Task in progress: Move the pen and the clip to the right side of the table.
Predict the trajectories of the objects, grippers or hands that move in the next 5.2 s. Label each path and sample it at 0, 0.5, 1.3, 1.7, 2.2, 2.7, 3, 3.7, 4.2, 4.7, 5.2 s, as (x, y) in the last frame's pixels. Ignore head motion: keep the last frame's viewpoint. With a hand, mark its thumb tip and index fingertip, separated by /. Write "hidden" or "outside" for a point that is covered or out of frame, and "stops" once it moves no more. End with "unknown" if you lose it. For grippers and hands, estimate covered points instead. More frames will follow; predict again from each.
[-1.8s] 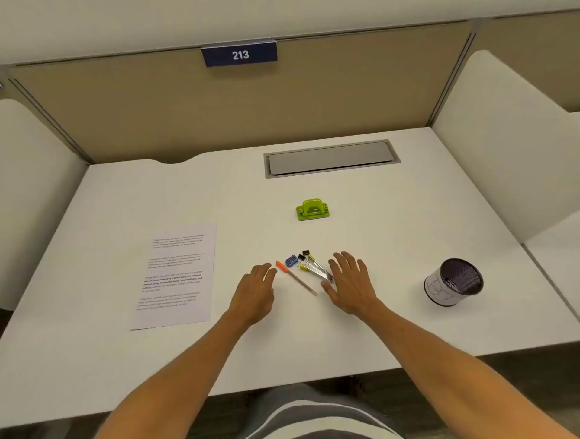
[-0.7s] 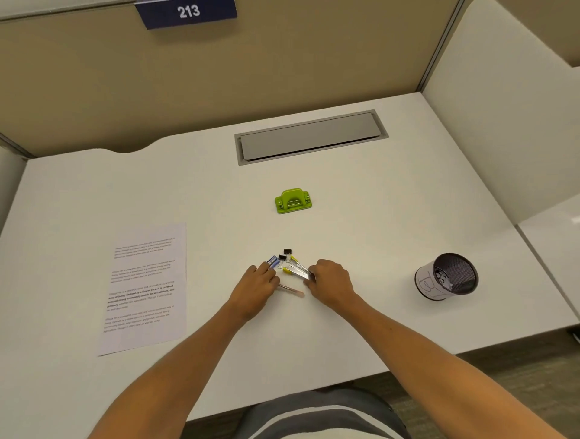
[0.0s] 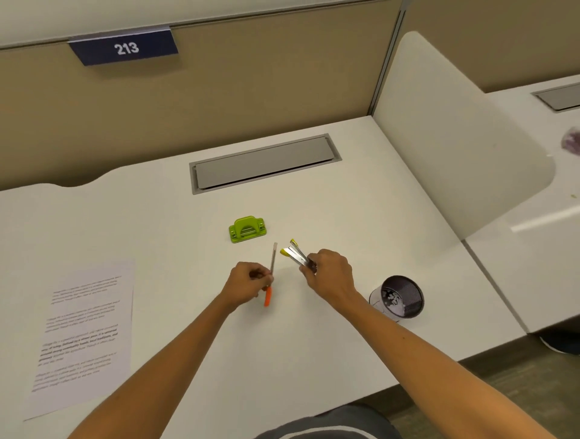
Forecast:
orange pen: (271, 274) (341, 226) (361, 213) (364, 214) stops
silver and yellow stapler: (297, 255) (372, 214) stops
small blue sharpener: (225, 295) (225, 295) (225, 295) (225, 295) (225, 295) (225, 295) (225, 295) (214, 298) (214, 299) (254, 261) (337, 222)
black binder clip: (241, 283) (241, 283) (241, 283) (241, 283) (241, 283) (241, 283) (241, 283) (244, 290) (248, 294) hidden hidden
black binder clip: (235, 290) (235, 290) (235, 290) (235, 290) (235, 290) (235, 290) (235, 290) (236, 293) (237, 298) (290, 249) (395, 207)
left hand: (270, 279)/(270, 279) (340, 230)/(339, 231) (362, 215)/(362, 216) (366, 215)/(364, 218) (322, 213)/(316, 215) (230, 274)/(225, 263) (226, 305)/(215, 282) (213, 295)/(208, 301) (208, 302)/(209, 299) (251, 265)/(254, 255) (333, 222)/(337, 214)
right hand: (304, 266)/(312, 271) (380, 224)/(386, 232) (381, 220)/(389, 227) (376, 219)/(386, 225) (374, 204)/(381, 204) (281, 244)/(287, 235) (248, 286)/(242, 267) (238, 295)/(238, 288) (237, 306)/(243, 303) (284, 258)/(293, 259) (388, 213)/(396, 214)

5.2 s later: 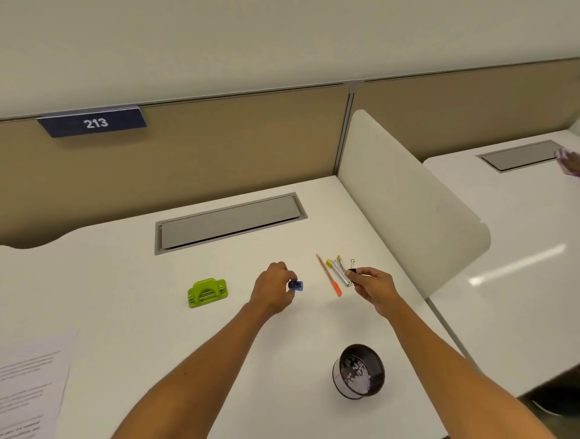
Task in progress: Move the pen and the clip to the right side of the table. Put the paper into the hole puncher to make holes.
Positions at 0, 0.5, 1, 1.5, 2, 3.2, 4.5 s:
small blue sharpener: (295, 285) (318, 273) (331, 274) (330, 251) stops
black binder clip: (353, 269) (353, 260) (347, 251) (352, 264) stops
left hand: (291, 285)/(296, 276) (313, 271)/(318, 265) (329, 271)/(334, 267) (324, 244)/(334, 242) (319, 248)/(332, 238) (311, 262)/(310, 246) (23, 434)/(8, 389)
right hand: (345, 275)/(353, 275) (348, 265)/(353, 267) (342, 255)/(349, 256) (348, 269)/(356, 269) (362, 274)/(359, 269) (348, 255)/(349, 249) (78, 383)/(92, 352)

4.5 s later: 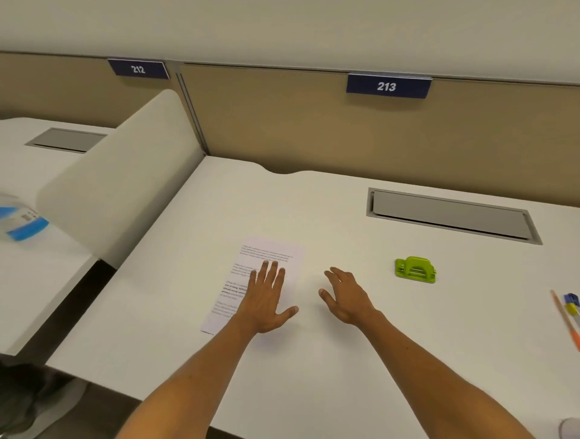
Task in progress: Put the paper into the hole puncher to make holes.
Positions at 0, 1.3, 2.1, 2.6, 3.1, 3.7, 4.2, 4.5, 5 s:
printed white paper: (254, 288) (266, 293) (266, 291) (274, 286) (319, 288) (361, 311) (397, 327) (411, 335) (412, 342)
left hand: (298, 304)/(281, 267) (239, 299)/(228, 292) (238, 298)/(230, 292) (244, 288)/(224, 278) (292, 290)/(295, 285) (340, 308)/(341, 301) (390, 320)/(389, 311) (412, 326)/(412, 316) (417, 322)/(415, 316)
right hand: (323, 289)/(328, 271) (284, 291)/(286, 290) (266, 288)/(273, 288) (282, 296)/(283, 290) (334, 294)/(331, 288) (385, 320)/(384, 314) (438, 335)/(434, 328) (465, 336)/(458, 333) (462, 353)/(460, 344)

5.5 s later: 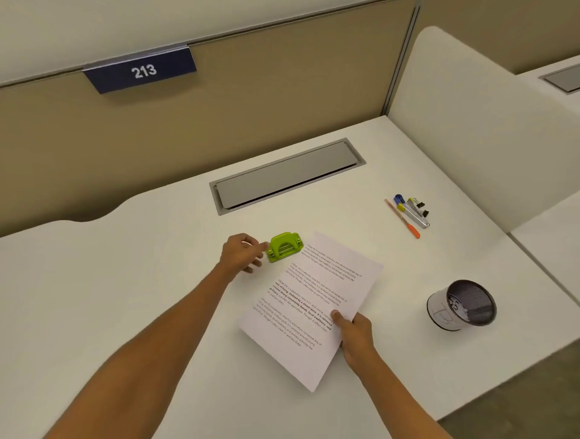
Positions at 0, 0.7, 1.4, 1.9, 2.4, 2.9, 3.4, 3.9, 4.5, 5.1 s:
printed white paper: (312, 306) (296, 302) (291, 292) (291, 289) (292, 291) (292, 286) stops
left hand: (270, 244)/(259, 249) (292, 212)/(285, 208) (297, 217)/(285, 209) (298, 220)/(285, 211) (301, 223)/(286, 211) (303, 224)/(286, 211) (304, 226)/(286, 211) (304, 226)/(286, 212) (303, 224)/(286, 210) (298, 223)/(287, 211)
right hand: (332, 315)/(333, 306) (312, 319)/(314, 314) (305, 309)/(304, 309) (305, 305)/(305, 304) (306, 308)/(306, 307) (306, 305)/(307, 301) (312, 300)/(315, 295) (305, 297)/(307, 295) (304, 299)/(303, 300) (304, 300)/(303, 305)

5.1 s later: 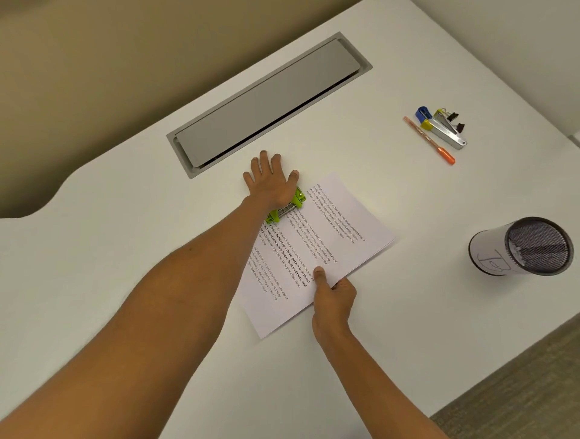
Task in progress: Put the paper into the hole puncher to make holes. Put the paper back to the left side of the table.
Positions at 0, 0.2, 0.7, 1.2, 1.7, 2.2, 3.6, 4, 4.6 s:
printed white paper: (303, 251) (304, 249) (305, 250) (308, 248) (307, 250) (305, 253) (314, 275) (303, 295) (295, 311)
left hand: (294, 172)/(276, 157) (291, 172)/(276, 155) (294, 169)/(282, 143) (308, 173)/(265, 145) (307, 171)/(266, 149) (309, 175)/(269, 151) (229, 243)/(199, 244) (256, 340)/(252, 341) (250, 369)/(241, 357)
right hand: (318, 268)/(318, 276) (319, 268)/(319, 279) (318, 268)/(313, 266) (319, 267)/(318, 262) (318, 268)/(316, 273) (320, 271)/(318, 271) (333, 293)/(332, 307) (324, 310)/(322, 310) (315, 332)/(319, 320)

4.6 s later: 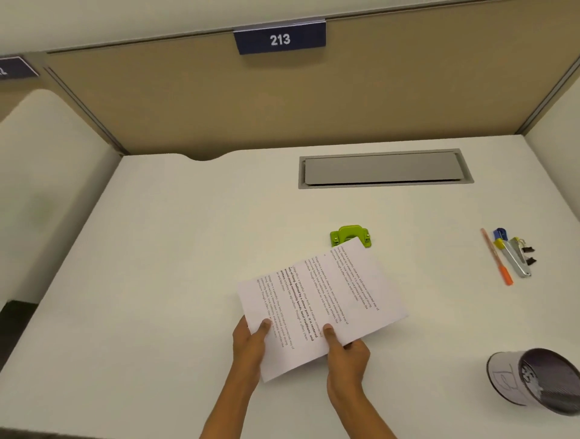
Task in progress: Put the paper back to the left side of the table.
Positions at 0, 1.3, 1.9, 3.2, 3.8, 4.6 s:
printed white paper: (319, 305) (284, 288) (286, 291) (291, 281) (295, 286) (314, 284)
left hand: (267, 322)/(265, 311) (231, 286)/(232, 277) (234, 301)/(233, 291) (235, 304)/(232, 292) (241, 303)/(239, 293) (258, 304)/(254, 296)
right hand: (325, 328)/(332, 321) (340, 282)/(335, 277) (344, 305)/(341, 295) (345, 294)/(344, 286) (348, 304)/(348, 294) (375, 313)/(375, 301)

